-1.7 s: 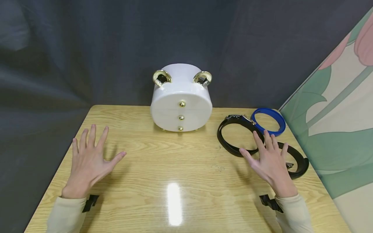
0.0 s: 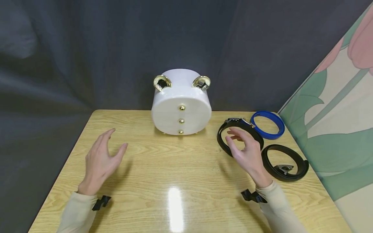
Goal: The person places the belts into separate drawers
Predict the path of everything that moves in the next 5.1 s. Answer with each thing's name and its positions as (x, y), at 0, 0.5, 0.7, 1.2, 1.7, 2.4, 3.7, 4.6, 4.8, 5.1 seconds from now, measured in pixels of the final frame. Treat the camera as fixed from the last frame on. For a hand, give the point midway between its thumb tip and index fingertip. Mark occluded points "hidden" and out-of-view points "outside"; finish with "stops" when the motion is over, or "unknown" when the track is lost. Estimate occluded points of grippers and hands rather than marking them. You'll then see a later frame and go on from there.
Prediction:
white arched drawer with gold knob: (182, 106) (182, 106) (182, 106) (182, 106) (182, 106) (182, 106) (182, 109) (182, 116) (182, 118) (182, 120)
left hand: (125, 136) (132, 134) (135, 133) (145, 129) (153, 123) (159, 117) stops
right hand: (232, 133) (220, 130) (215, 129) (204, 126) (194, 119) (185, 110) (186, 116) (186, 127) (186, 129) (186, 132)

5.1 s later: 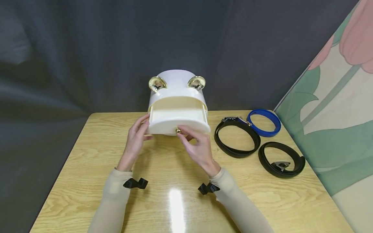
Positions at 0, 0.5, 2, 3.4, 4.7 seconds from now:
right hand: (182, 132) (183, 136) (219, 144) (282, 156) (280, 168)

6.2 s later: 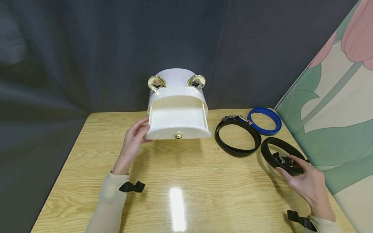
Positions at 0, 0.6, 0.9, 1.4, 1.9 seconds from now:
black belt with plate buckle: (283, 156) (279, 147) (274, 143) (260, 135) (247, 130)
right hand: (288, 163) (286, 156) (281, 153) (268, 146) (259, 142)

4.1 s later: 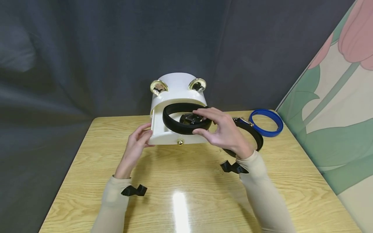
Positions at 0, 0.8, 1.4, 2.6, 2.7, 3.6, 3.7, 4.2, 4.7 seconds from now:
white arched drawer with gold knob: (179, 136) (179, 136) (179, 136) (179, 136) (179, 136) (179, 136) (179, 136) (179, 131) (179, 125)
black belt with plate buckle: (186, 118) (182, 116) (179, 115) stops
right hand: (198, 123) (190, 118) (188, 122) (203, 125) (202, 127) (201, 131) (195, 141) (184, 146) (185, 137)

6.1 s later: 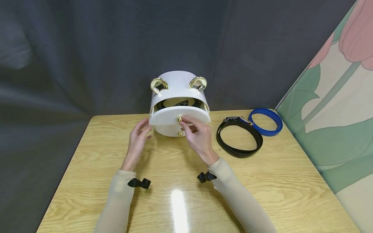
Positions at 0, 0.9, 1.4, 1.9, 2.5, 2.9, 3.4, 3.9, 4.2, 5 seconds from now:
white arched drawer with gold knob: (180, 114) (180, 109) stops
right hand: (185, 121) (185, 113) (185, 110) (186, 112) (185, 121) (184, 123) (183, 123) (183, 126) (184, 129) (184, 136)

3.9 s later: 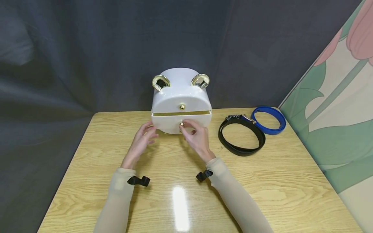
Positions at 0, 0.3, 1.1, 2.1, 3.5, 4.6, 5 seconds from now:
right hand: (185, 124) (186, 127) (186, 135) (187, 140) (223, 128) (225, 137) (228, 139)

